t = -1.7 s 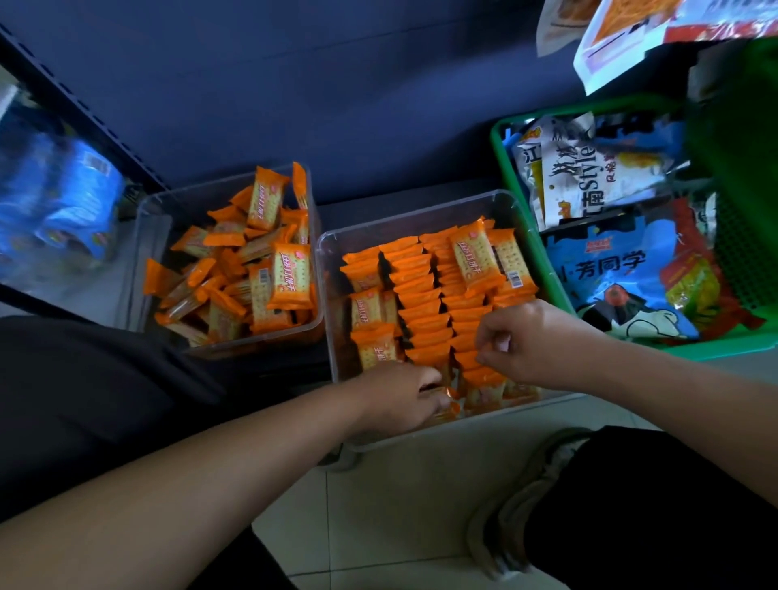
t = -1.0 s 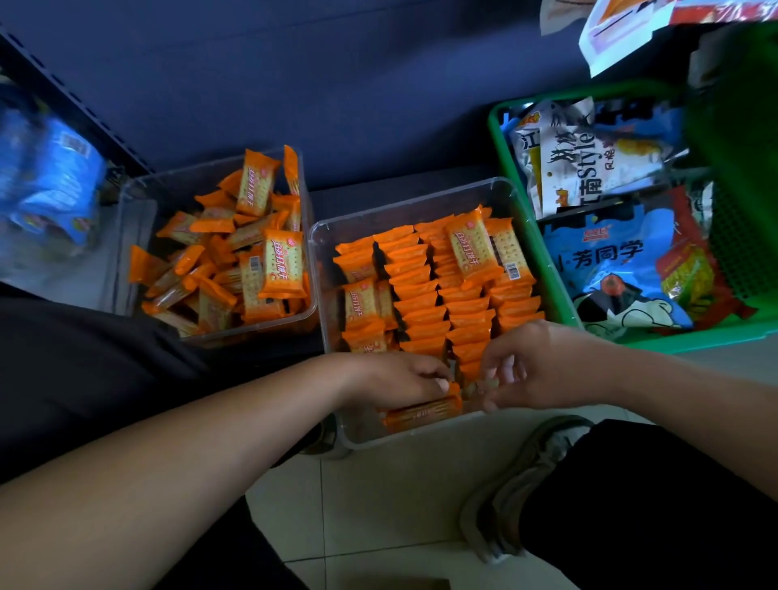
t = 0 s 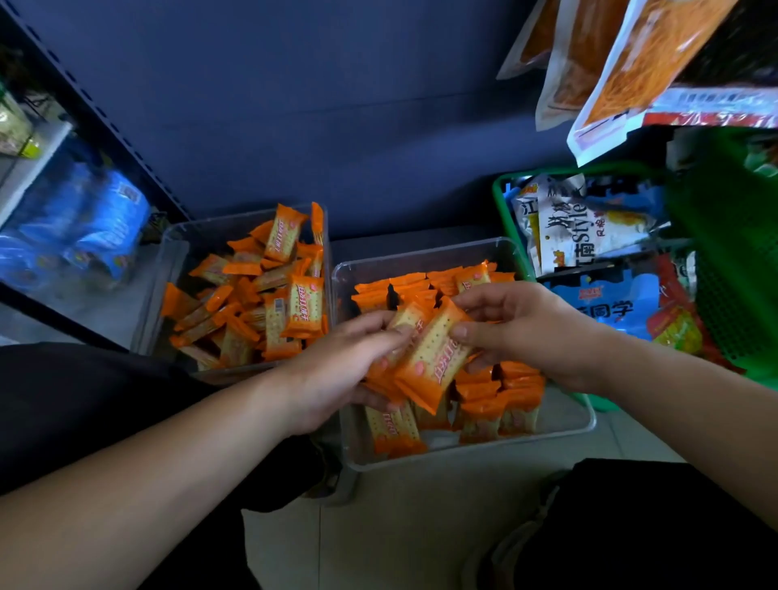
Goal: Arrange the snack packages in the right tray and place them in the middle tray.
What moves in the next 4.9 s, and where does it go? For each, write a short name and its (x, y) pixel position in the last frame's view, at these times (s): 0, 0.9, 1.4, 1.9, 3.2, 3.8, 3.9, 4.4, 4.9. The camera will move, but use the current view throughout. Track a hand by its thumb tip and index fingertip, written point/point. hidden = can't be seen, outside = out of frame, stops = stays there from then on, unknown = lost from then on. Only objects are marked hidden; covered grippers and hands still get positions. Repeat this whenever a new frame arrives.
orange cracker packet: (435, 356) (437, 330) (439, 382) (437, 414) (442, 430) stops
orange cracker packet: (399, 341) (419, 330) (435, 353) (434, 391) (432, 398) stops
orange cracker packet: (393, 428) (393, 428) (393, 428) (393, 418) (383, 339) (476, 343) (479, 342) (490, 346) (500, 350)
orange cracker packet: (384, 387) (384, 387) (384, 387) (384, 387) (384, 387) (395, 420) (398, 416) (391, 396) (369, 291)
orange cracker packet: (472, 280) (472, 280) (472, 280) (472, 280) (472, 280) (472, 280) (472, 280) (472, 280) (437, 293)
left hand: (410, 325)/(422, 321) (437, 355)/(434, 303) (388, 377)/(408, 335) (387, 408)/(387, 389) (389, 348)/(394, 308) (400, 416)/(400, 383) (413, 416)/(407, 382) (402, 356)/(401, 355) (366, 295)/(364, 296)
right hand: (454, 335)/(448, 314) (458, 336)/(469, 304) (436, 390)/(425, 347) (432, 416)/(415, 374) (391, 372)/(384, 333) (466, 351)/(477, 310) (469, 349)/(481, 307) (408, 367)/(405, 329) (429, 275)/(443, 274)

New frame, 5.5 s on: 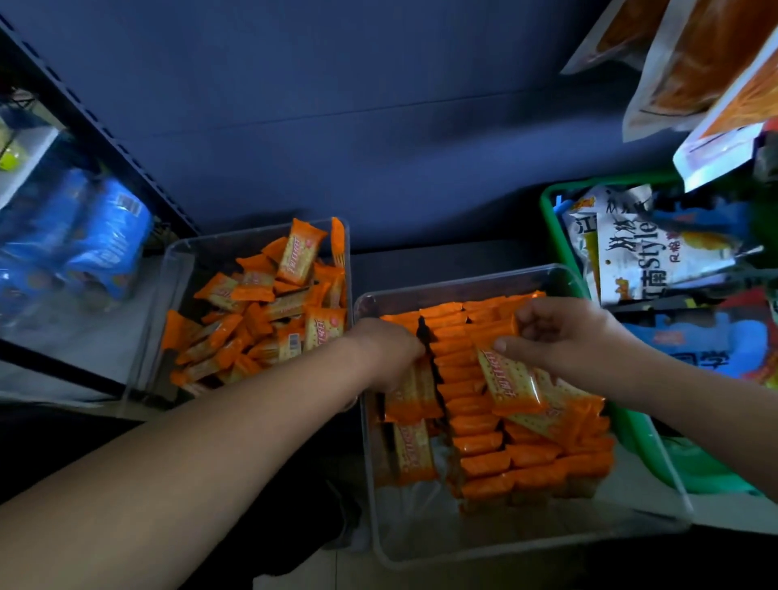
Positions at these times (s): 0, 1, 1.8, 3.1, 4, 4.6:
orange cracker packet: (401, 328) (399, 345) (399, 345) (399, 345) hidden hidden
orange cracker packet: (509, 375) (510, 382) (534, 355) (548, 406) (481, 352) (501, 381)
orange cracker packet: (405, 395) (421, 457) (441, 362) (546, 424) (472, 331) (503, 354)
orange cracker packet: (413, 450) (413, 450) (413, 450) (427, 490) (397, 352) (411, 345)
left hand: (397, 375)/(410, 364) (433, 442)/(441, 395) (453, 395)/(429, 342) (438, 484)/(429, 446) (390, 336)/(391, 334) (406, 341)/(400, 319)
right hand: (497, 345)/(519, 344) (503, 357)/(523, 362) (535, 324)/(557, 300) (531, 415)/(527, 358) (453, 329)/(466, 294) (484, 352)/(493, 311)

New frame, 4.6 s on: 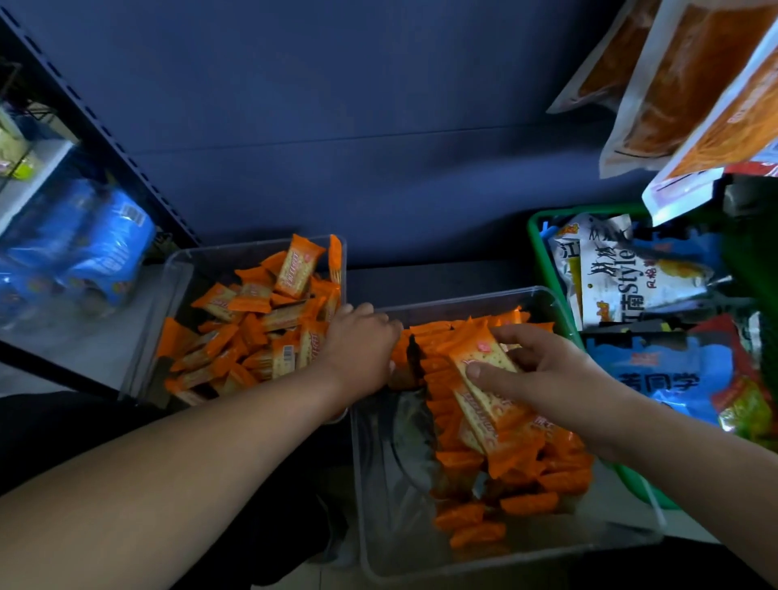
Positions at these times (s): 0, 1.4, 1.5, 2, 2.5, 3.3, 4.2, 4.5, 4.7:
orange cracker packet: (553, 432) (553, 432) (553, 432) (553, 432) (553, 432) hidden (533, 415) (529, 402) (530, 406)
orange cracker packet: (486, 395) (469, 329) (474, 330) (476, 352) (511, 377) (400, 411) (404, 404) hidden hidden
orange cracker packet: (486, 369) (400, 303) (425, 300) (453, 313) (407, 387) (390, 375) (402, 376) hidden hidden
left hand: (397, 355)/(392, 334) (389, 293)/(383, 255) (406, 297)/(403, 275) (431, 307)/(424, 282) (407, 401)/(412, 366) (371, 364)/(381, 339) (367, 415)/(375, 387) (482, 417)/(483, 391) (499, 438)/(503, 387)
right hand: (470, 367)/(480, 329) (481, 312)/(457, 309) (477, 313)/(453, 304) (498, 337)/(459, 313) (516, 365)/(506, 311) (420, 399)/(412, 397) (527, 403)/(536, 389) (548, 425)/(551, 395) (548, 430)/(550, 398)

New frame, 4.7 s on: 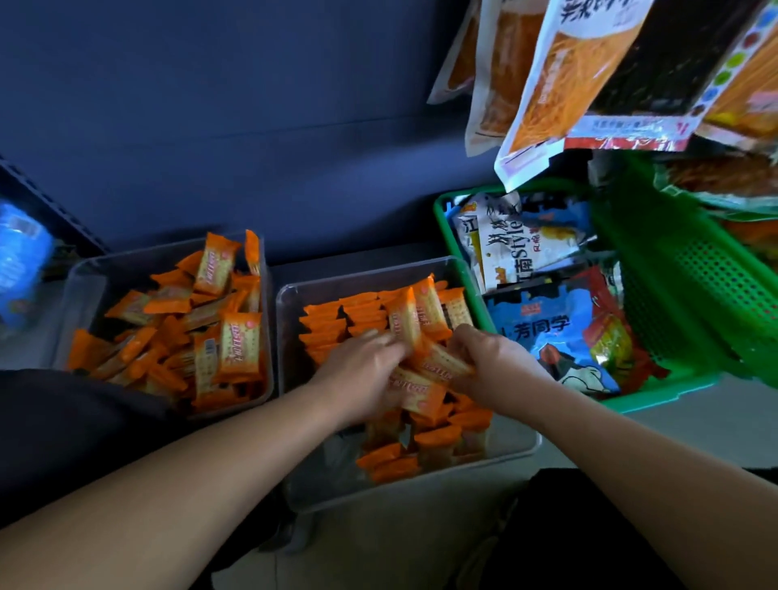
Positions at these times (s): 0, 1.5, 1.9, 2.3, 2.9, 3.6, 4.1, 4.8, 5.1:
orange cracker packet: (440, 362) (313, 394) (325, 395) (325, 396) hidden hidden hidden hidden hidden
orange cracker packet: (413, 392) (300, 380) (314, 374) (313, 378) hidden hidden hidden hidden hidden
orange cracker packet: (402, 319) (402, 319) (402, 319) (402, 319) (402, 319) (403, 328) (321, 370) (333, 391) (324, 391)
orange cracker packet: (428, 305) (428, 305) (428, 305) (428, 305) (428, 303) (411, 301) (402, 300) (340, 426) (329, 437)
left hand: (413, 393)/(414, 349) (270, 370)/(275, 338) (281, 373)/(284, 343) (292, 383)/(290, 370) (325, 388)/(350, 361) (411, 344)/(391, 290) (321, 362)/(317, 337) (322, 390)/(328, 378) (291, 376)/(289, 358)
right hand: (452, 379)/(452, 351) (316, 410)/(307, 376) (326, 397)/(324, 338) (332, 397)/(322, 343) (430, 313)/(441, 293) (416, 311)/(421, 277) (395, 303)/(400, 276) (356, 422)/(344, 406) (325, 435)/(328, 406)

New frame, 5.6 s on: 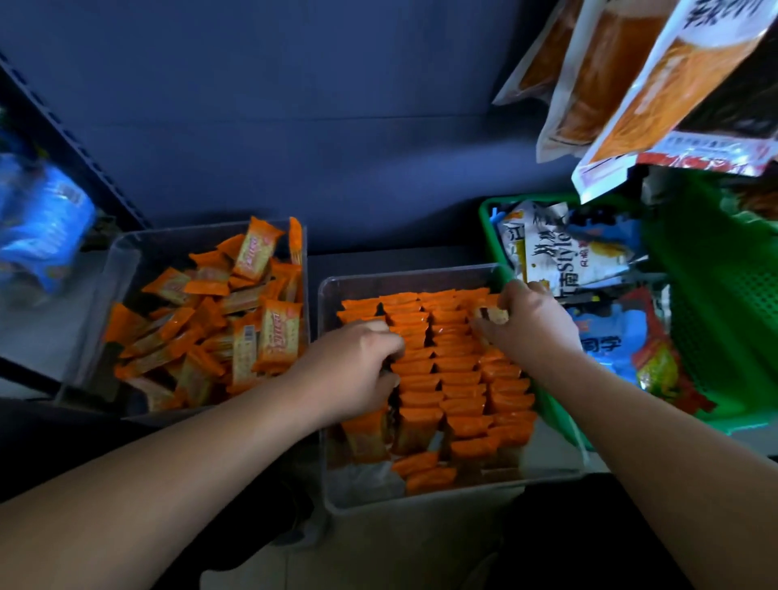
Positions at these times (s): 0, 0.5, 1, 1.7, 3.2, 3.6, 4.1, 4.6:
clear plastic tray with rows of orange packets: (438, 383) (438, 383) (438, 383) (438, 383) (437, 378) (435, 374) (445, 381) (426, 346)
orange cracker packet: (490, 314) (481, 305) (382, 400) (371, 452) hidden hidden (349, 514) (349, 514)
left hand: (400, 372)/(401, 353) (390, 361)/(397, 338) (383, 385)/(375, 367) (355, 422)/(360, 428) (411, 477)/(403, 470) (419, 455)/(426, 437) (356, 439)/(352, 418) (303, 433)/(297, 404)
right hand: (476, 317)/(503, 302) (491, 310)/(498, 286) (412, 405)/(416, 369) (410, 443)/(410, 392) (461, 456)/(464, 444) (463, 436)/(457, 425) (410, 505)/(412, 474) (383, 433)/(397, 419)

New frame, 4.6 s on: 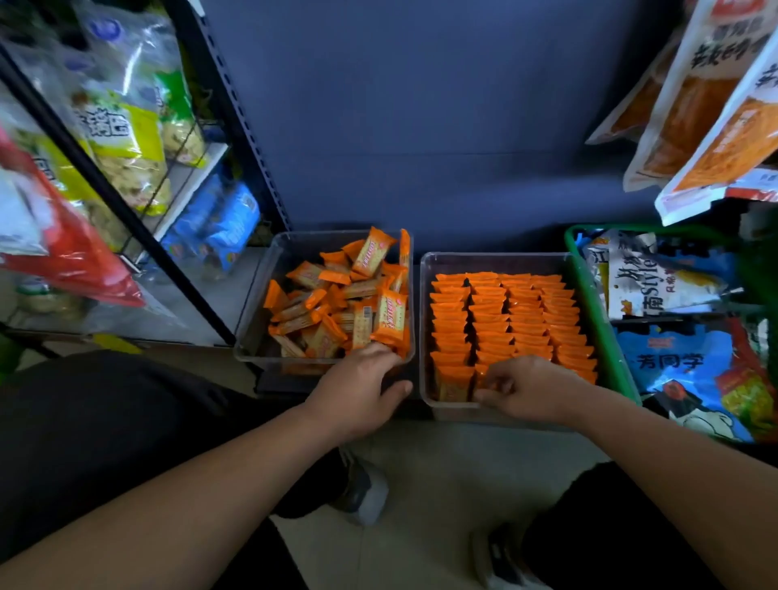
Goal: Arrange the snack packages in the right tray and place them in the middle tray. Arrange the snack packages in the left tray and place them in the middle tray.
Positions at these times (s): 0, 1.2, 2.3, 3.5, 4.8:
clear plastic tray with rows of orange packets: (511, 335) (493, 319) stops
clear plastic tray of jumbled orange packets: (334, 302) (330, 334) (337, 353) stops
orange cracker packet: (404, 248) (404, 248) (398, 269) (390, 266) (415, 261)
orange cracker packet: (372, 252) (372, 252) (372, 279) (351, 281) (392, 306)
left hand: (411, 381)/(404, 363) (341, 403)/(331, 409) (368, 284)/(354, 274) (347, 281)/(346, 260) (397, 320)/(407, 296)
right hand: (471, 395)/(481, 391) (393, 338)/(392, 336) (387, 272)/(398, 262) (398, 248)/(393, 248) (425, 243)/(416, 243)

